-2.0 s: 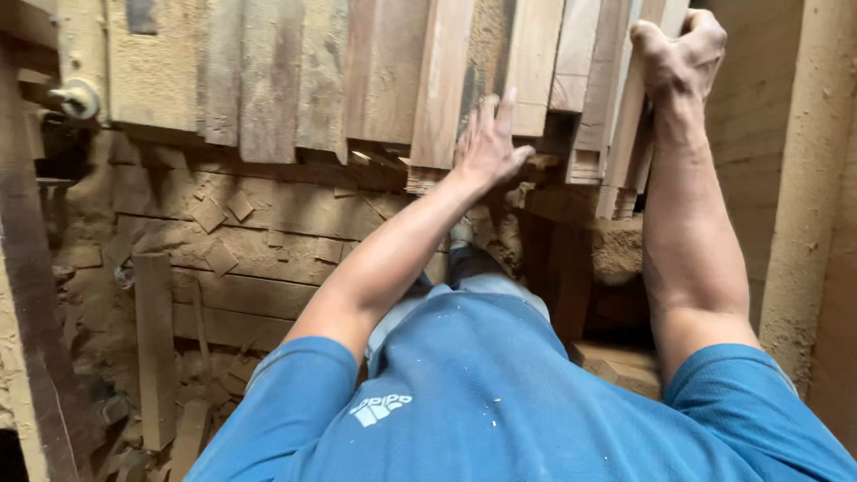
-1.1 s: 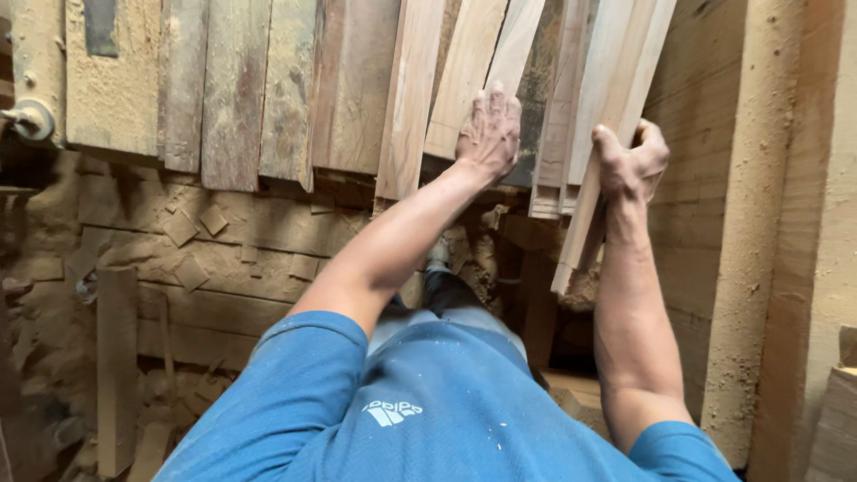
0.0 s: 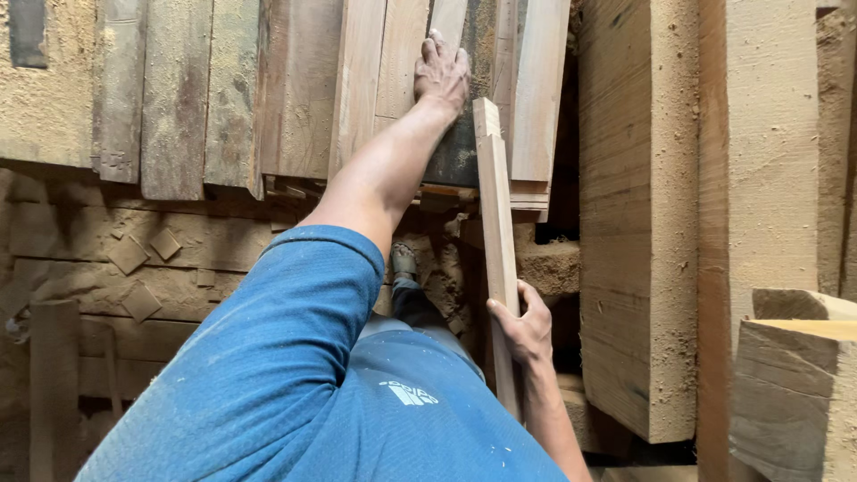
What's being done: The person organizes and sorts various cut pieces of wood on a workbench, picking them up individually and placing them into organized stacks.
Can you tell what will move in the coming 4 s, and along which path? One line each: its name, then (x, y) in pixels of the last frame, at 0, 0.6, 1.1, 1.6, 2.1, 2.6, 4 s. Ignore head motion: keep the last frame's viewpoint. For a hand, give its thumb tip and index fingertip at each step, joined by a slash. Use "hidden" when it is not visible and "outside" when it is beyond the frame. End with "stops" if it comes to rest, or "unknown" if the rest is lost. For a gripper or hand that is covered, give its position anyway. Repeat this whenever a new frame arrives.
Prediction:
pale wooden plank with notched ends: (499, 254) (518, 246) (505, 228) (470, 71) stops
narrow pale wooden plank: (449, 20) (474, 33) (434, 3) (333, 220) (265, 209) (231, 171) (231, 121)
left hand: (440, 66)/(448, 54) (464, 124)/(464, 90) (436, 80)/(422, 58) (355, 330)/(364, 285) (307, 322)/(292, 296) (280, 267)/(307, 278) (284, 242)/(305, 261)
right hand: (492, 303)/(509, 279) (510, 287)/(524, 268) (497, 269)/(516, 248) (422, 133)/(426, 127) (298, 186)/(313, 187) (271, 180)/(285, 139) (280, 146)/(296, 106)

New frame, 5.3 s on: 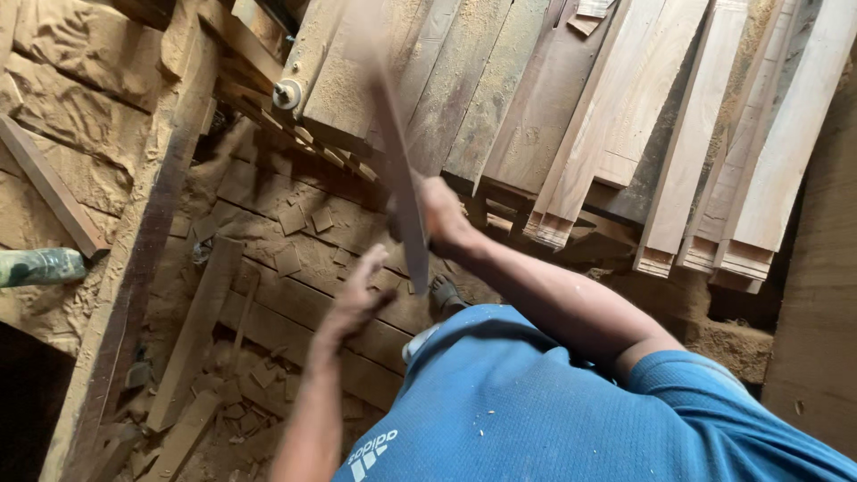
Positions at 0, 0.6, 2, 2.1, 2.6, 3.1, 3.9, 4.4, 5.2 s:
narrow pale wooden plank: (395, 154) (487, 152) (494, 121) (496, 121) (499, 118) (504, 109) (486, 186) (655, 139) (688, 116)
wide pale wooden plank: (652, 74) (652, 74) (652, 74) (652, 74) (652, 74) (652, 74) (652, 74) (652, 74) (625, 113)
left hand: (387, 297)/(399, 298) (444, 256)/(446, 280) (454, 225)/(453, 255) (455, 224)/(452, 256) (459, 217)/(454, 248) (467, 209)/(462, 241) (428, 303)/(425, 321) (510, 264)/(503, 250) (439, 307)/(434, 297)
right hand: (411, 181)/(410, 212) (471, 179)/(472, 176) (482, 144)/(484, 144) (480, 141)/(484, 141) (485, 137)/(490, 135) (492, 130)/(500, 126) (446, 245)/(459, 232) (652, 155)/(663, 145) (587, 164)/(598, 148)

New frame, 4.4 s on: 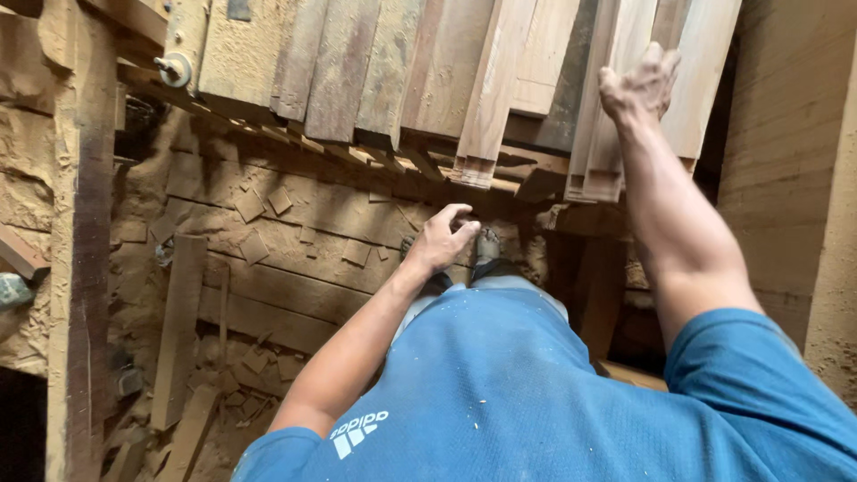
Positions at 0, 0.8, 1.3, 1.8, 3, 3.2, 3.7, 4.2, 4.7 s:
narrow pale wooden plank: (627, 54) (668, 21) stops
wide pale wooden plank: (546, 47) (588, 29) (579, 62) (509, 129) (420, 71) (419, 64) (417, 57) (418, 59) (425, 71)
left hand: (477, 224)/(470, 208) (414, 275)/(408, 266) (417, 257)/(411, 246) (423, 238)/(430, 224) (391, 185)/(404, 191) (392, 184)/(404, 189) (395, 184)/(404, 187) (398, 178)/(403, 193) (407, 176)/(412, 192)
right hand: (623, 75)/(635, 62) (552, 96)/(561, 76) (544, 147)/(570, 116) (491, 193)/(514, 134) (408, 108)/(417, 83) (405, 105)/(412, 80) (404, 101)/(411, 76) (405, 96)/(414, 75) (413, 94)/(429, 66)

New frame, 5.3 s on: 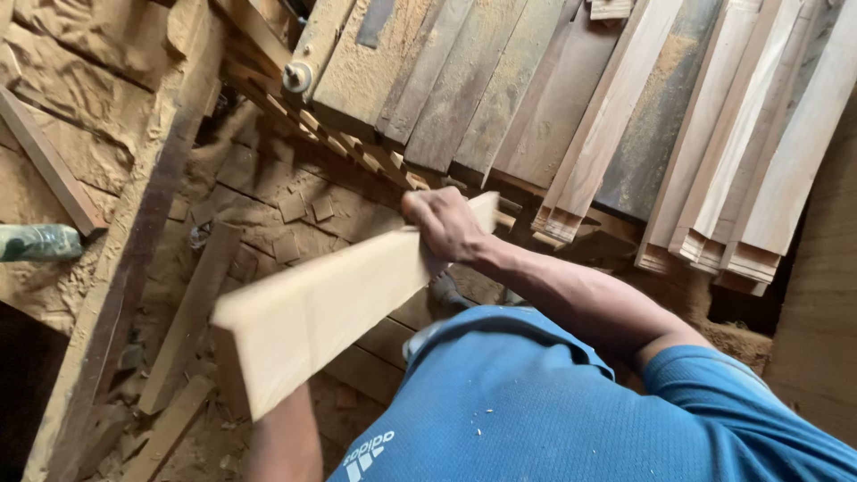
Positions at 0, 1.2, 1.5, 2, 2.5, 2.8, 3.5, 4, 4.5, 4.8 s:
wide pale wooden plank: (355, 295) (484, 128) (492, 115) (495, 108) (505, 102) (509, 101) (512, 98) (491, 155) (470, 182) (528, 162)
left hand: (363, 302)/(369, 282) (443, 228)/(449, 232) (450, 215)/(454, 223) (454, 208)/(458, 217) (463, 209)/(465, 222) (468, 204)/(468, 219) (475, 198)/(471, 218) (442, 249)/(445, 252) (410, 259)/(404, 285) (453, 238)/(448, 263)
right hand: (415, 200)/(421, 223) (471, 156)/(474, 154) (480, 144)/(481, 147) (484, 136)/(485, 142) (490, 133)/(490, 137) (493, 131)/(494, 137) (502, 120)/(511, 116) (480, 172)/(483, 175) (453, 208)/(457, 206) (494, 228)/(497, 226)

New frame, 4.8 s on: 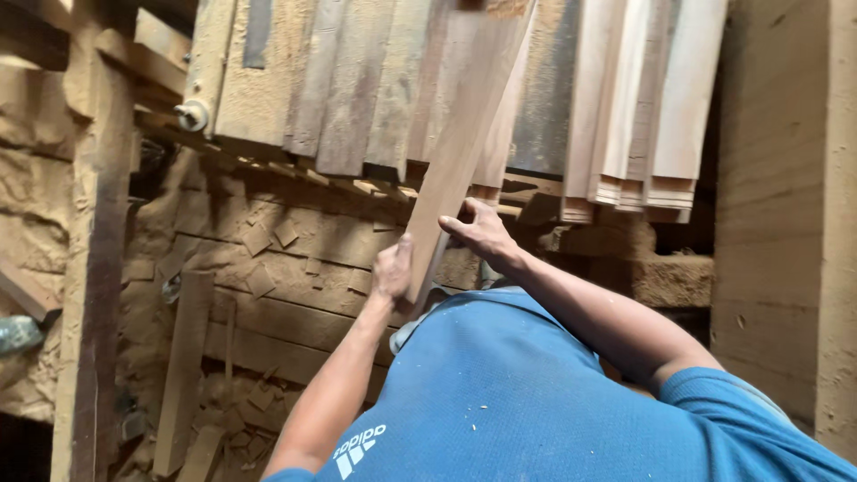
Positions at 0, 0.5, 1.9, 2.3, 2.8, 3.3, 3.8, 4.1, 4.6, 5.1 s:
wide pale wooden plank: (462, 141) (613, 89) (602, 26) (579, 32) stops
pinkish wooden plank with notched ends: (505, 114) (505, 114) (506, 67) (493, 69) stops
thin dark wooden strip: (319, 74) (319, 74) (319, 74) (319, 74) (295, 65) (266, 102) (343, 173) (341, 177) (356, 112) (353, 90)
dusty greenish-grey board: (398, 80) (398, 80) (398, 80) (398, 80) (398, 80) (398, 80) (418, 98) (417, 89) (411, 87) (394, 77)
left hand: (407, 236)/(411, 259) (545, 197)/(530, 181) (527, 189)/(502, 155) (401, 233)/(387, 223) (337, 127)/(312, 112) (326, 179)/(332, 185) (373, 264)/(366, 249) (371, 265)/(363, 253) (379, 221)/(368, 188) (364, 169)/(366, 169)
right hand: (442, 219)/(447, 214) (590, 166)/(597, 162) (612, 112)/(626, 92) (577, 136)/(585, 115) (393, 186)/(395, 173) (412, 167)/(424, 177) (431, 171)/(434, 179) (424, 146)/(447, 124) (414, 142)/(444, 98) (415, 142)/(440, 99)

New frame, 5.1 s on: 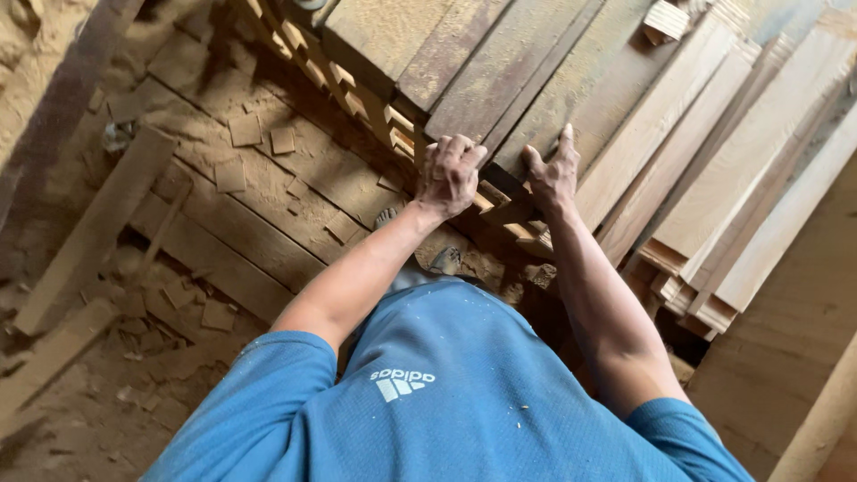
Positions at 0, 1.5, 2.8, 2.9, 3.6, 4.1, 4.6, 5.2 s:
pinkish wooden plank with notched ends: (648, 127) (648, 127) (648, 127) (648, 127) (649, 155) (618, 182) (559, 170) (557, 154)
thin dark wooden strip: (542, 78) (526, 108) stops
thin light-brown wooden strip: hidden outside (463, 55) stops
left hand: (470, 148)/(470, 149) (501, 32)/(495, 71) (500, 177)/(515, 132) (508, 212)/(546, 177) (550, 255)/(538, 236) (514, 287)/(506, 268) (479, 290)/(472, 251) (487, 247)/(474, 242)
right hand: (527, 151)/(573, 127) (544, 147)/(587, 121) (551, 173)/(570, 154) (539, 201)/(558, 172) (572, 253)/(594, 241) (567, 242)/(587, 231) (524, 210)/(531, 196) (533, 187)/(543, 169)

